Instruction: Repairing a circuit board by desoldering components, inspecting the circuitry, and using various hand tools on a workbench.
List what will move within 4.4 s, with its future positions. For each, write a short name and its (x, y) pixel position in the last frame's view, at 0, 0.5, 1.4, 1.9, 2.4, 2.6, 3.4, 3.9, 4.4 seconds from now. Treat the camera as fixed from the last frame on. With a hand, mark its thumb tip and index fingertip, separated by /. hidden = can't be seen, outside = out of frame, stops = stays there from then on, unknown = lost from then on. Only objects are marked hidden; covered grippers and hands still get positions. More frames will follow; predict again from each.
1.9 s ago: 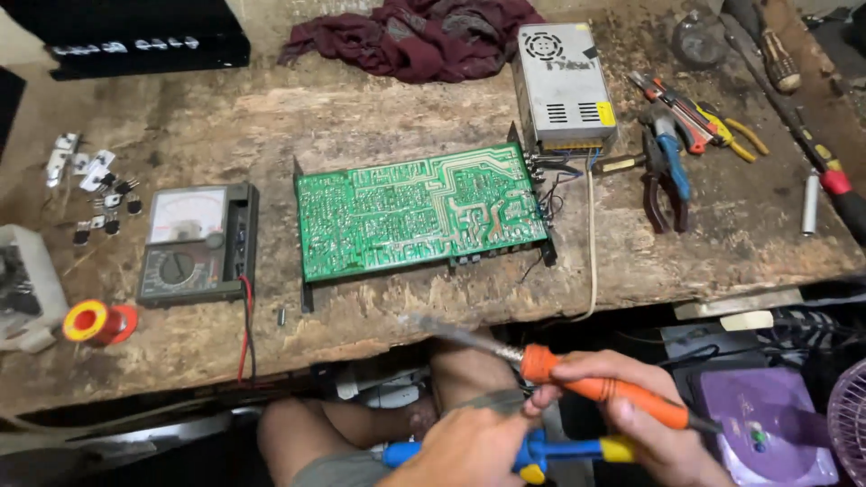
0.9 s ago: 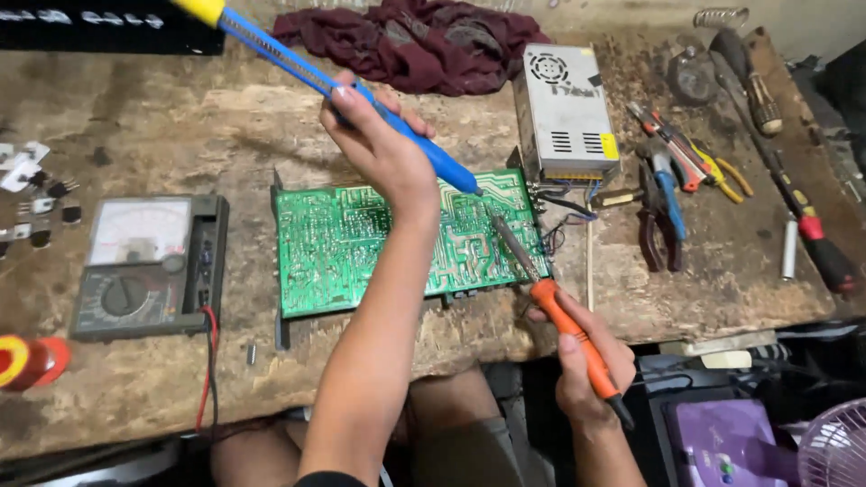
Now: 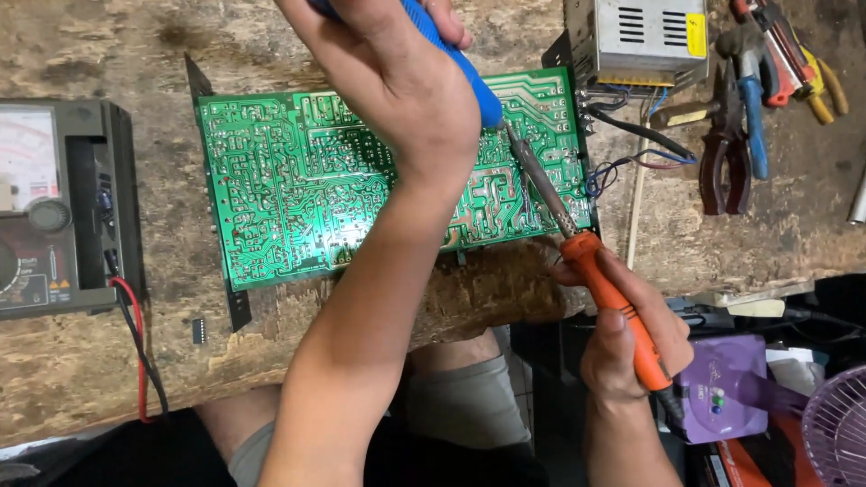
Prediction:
blue and yellow desoldering pump: (419, 27) (424, 20) (428, 21) (407, 8) (573, 452) outside outside outside outside
orange soldering iron: (587, 260) (585, 260) (583, 257) (593, 263) (808, 369) outside (650, 304) (598, 278) (598, 279)
left hand: outside outside outside outside outside/(533, 446) outside/(564, 473) unknown
right hand: (614, 310)/(605, 258) (608, 310)/(602, 258) (605, 306)/(600, 255) (613, 312)/(607, 262) outside/(828, 360) outside/(655, 474) (665, 365)/(658, 297) (621, 339)/(613, 278) (618, 333)/(610, 280)

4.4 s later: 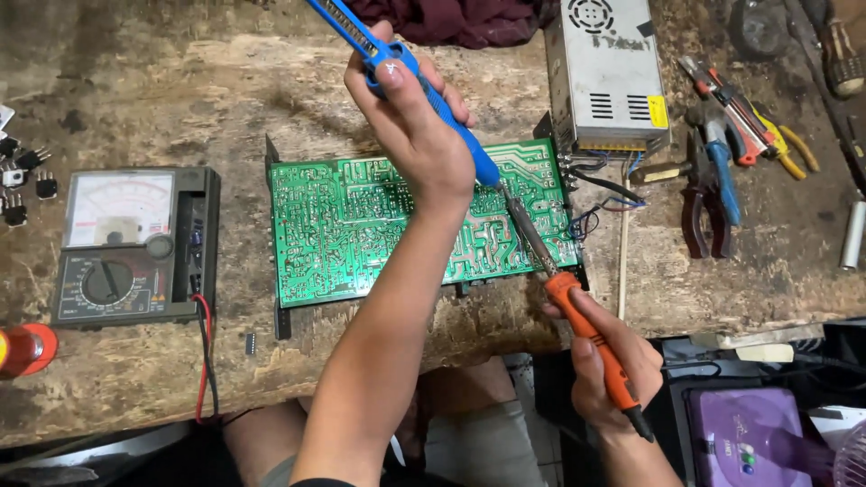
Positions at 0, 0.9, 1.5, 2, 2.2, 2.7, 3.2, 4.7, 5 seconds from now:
blue and yellow desoldering pump: (399, 74) (423, 79) (460, 393) outside outside (408, 271) (353, 78) (390, 81) (383, 76)
orange soldering iron: (568, 295) (568, 296) (743, 395) outside outside (611, 317) (588, 301) (575, 295) (572, 299)
left hand: (386, 71)/(395, 38) (424, 82)/(425, 60) (512, 450)/(484, 378) outside outside/(551, 471) (409, 327)/(461, 294) (307, 73)/(342, 19) (378, 86)/(382, 44) (374, 86)/(383, 49)
right hand: (585, 338)/(580, 297) (587, 337)/(578, 299) outside/(776, 395) outside outside (641, 365)/(621, 309) (611, 346)/(599, 298) (599, 337)/(587, 294) (591, 341)/(585, 298)

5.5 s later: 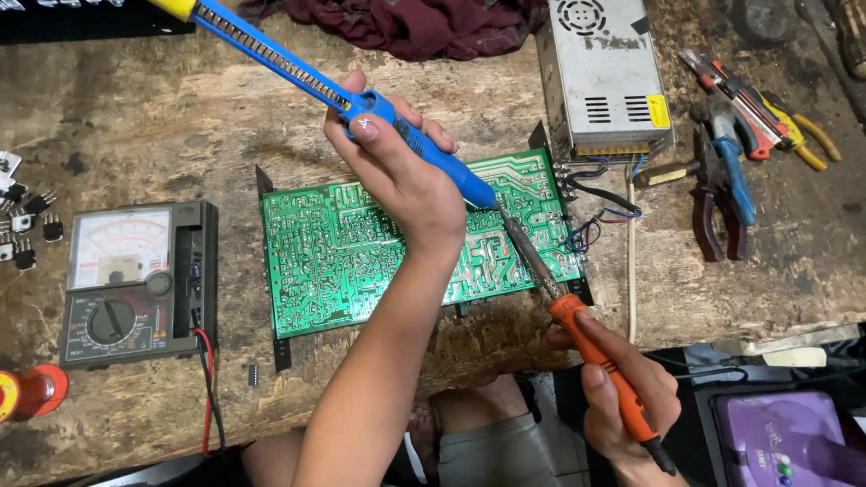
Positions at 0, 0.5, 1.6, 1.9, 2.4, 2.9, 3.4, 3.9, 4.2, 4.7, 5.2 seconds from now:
blue and yellow desoldering pump: (363, 108) (366, 115) outside outside outside outside (369, 479) (309, 129) (334, 129) (356, 115) (365, 122)
orange soldering iron: (572, 318) (575, 313) (773, 438) outside outside outside outside (770, 453) (624, 359) (583, 330) (588, 332)
left hand: (357, 123)/(366, 83) (375, 131)/(377, 95) outside outside outside outside (282, 429)/(309, 445) (310, 142)/(333, 94) (360, 159)/(359, 94) (369, 148)/(372, 96) (394, 158)/(392, 109)
right hand: (595, 365)/(589, 319) (596, 359)/(589, 315) outside/(798, 440) outside outside outside outside outside/(777, 475) (636, 420)/(644, 369) (598, 383)/(606, 340) (604, 378)/(605, 341)

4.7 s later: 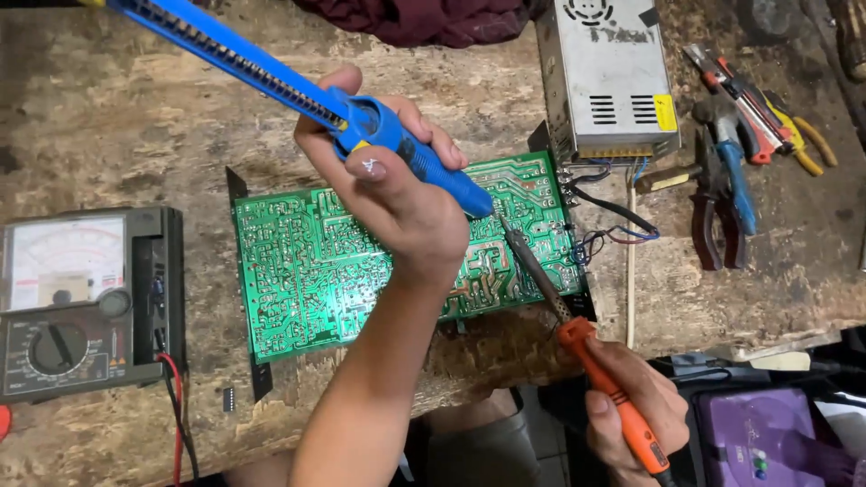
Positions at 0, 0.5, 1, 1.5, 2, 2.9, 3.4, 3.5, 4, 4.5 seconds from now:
blue and yellow desoldering pump: (338, 114) (349, 122) (356, 124) (352, 126) (341, 122) (342, 117) (292, 130) (254, 144) (250, 126) outside
orange soldering iron: (579, 338) (584, 341) (585, 344) (585, 345) (593, 344) (579, 340) (612, 344) (628, 354) (663, 365) outside
left hand: (355, 157)/(356, 89) (385, 168)/(381, 104) (379, 166)/(378, 101) (378, 165)/(378, 103) (364, 160)/(372, 102) (355, 148)/(368, 101) (316, 165)/(329, 105) (249, 189)/(281, 97) (261, 172)/(318, 85) outside
right hand: (595, 395)/(602, 348) (602, 390)/(601, 349) (601, 393)/(594, 351) (604, 396)/(603, 352) (615, 396)/(612, 354) (600, 386)/(598, 347) (641, 395)/(634, 345) (660, 408)/(652, 353) (715, 419)/(669, 371) outside

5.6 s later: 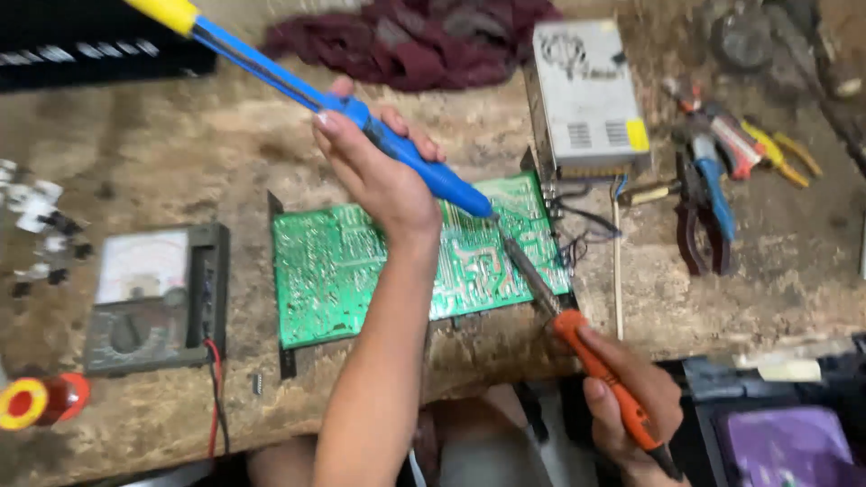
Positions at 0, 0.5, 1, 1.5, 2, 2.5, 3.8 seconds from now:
blue and yellow desoldering pump: (345, 111) (346, 121) (345, 118) (347, 119) (347, 120) (349, 131) (744, 133)
orange soldering iron: (574, 330) (567, 326) (557, 326) (562, 324) (553, 328) (552, 326) (825, 198)
left hand: (320, 114)/(348, 74) (330, 126)/(353, 89) (337, 127)/(353, 93) (337, 127)/(355, 95) (343, 127)/(359, 95) (369, 130)/(375, 107) (306, 363)/(246, 338)
right hand: (592, 377)/(588, 330) (580, 367)/(581, 325) (568, 368)/(566, 326) (576, 364)/(574, 326) (559, 365)/(560, 326) (563, 361)/(562, 322) (815, 241)/(842, 204)

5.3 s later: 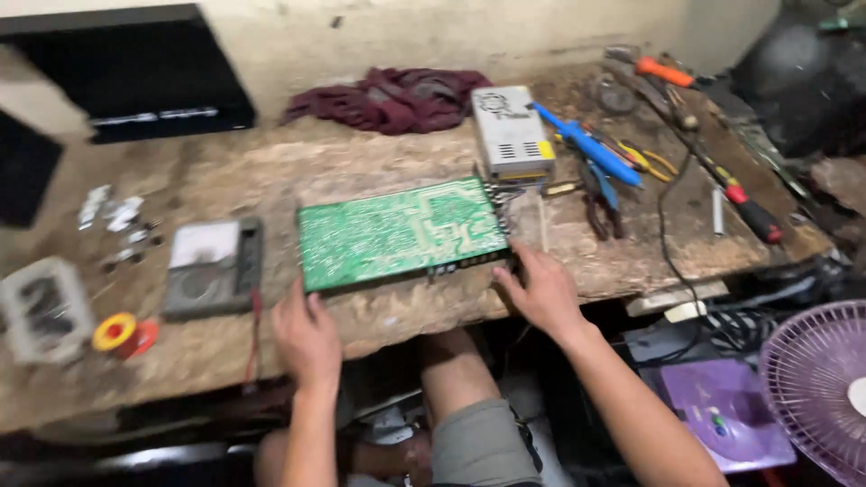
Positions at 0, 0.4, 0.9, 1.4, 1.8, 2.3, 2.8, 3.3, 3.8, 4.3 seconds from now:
circuit board with black end brackets: (403, 234) (397, 222) (372, 171) (358, 155) stops
small yellow-handled screwdriver: (560, 189) (560, 189) (560, 189) (560, 189) (562, 200) (509, 126) (475, 134) (469, 124) (458, 84) (465, 97)
left hand: (311, 297)/(298, 280) (271, 243)/(260, 238) (249, 163)/(246, 183) (249, 130)/(248, 157) (250, 128)/(248, 149) stops
right hand: (503, 265)/(512, 240) (513, 188)/(517, 173) (475, 180)/(469, 173) (504, 179)/(504, 170) (550, 201)/(552, 184) (484, 112)/(497, 93) (448, 121)/(455, 100) (432, 111)/(446, 101) (417, 73)/(433, 63) (424, 86)/(438, 72)

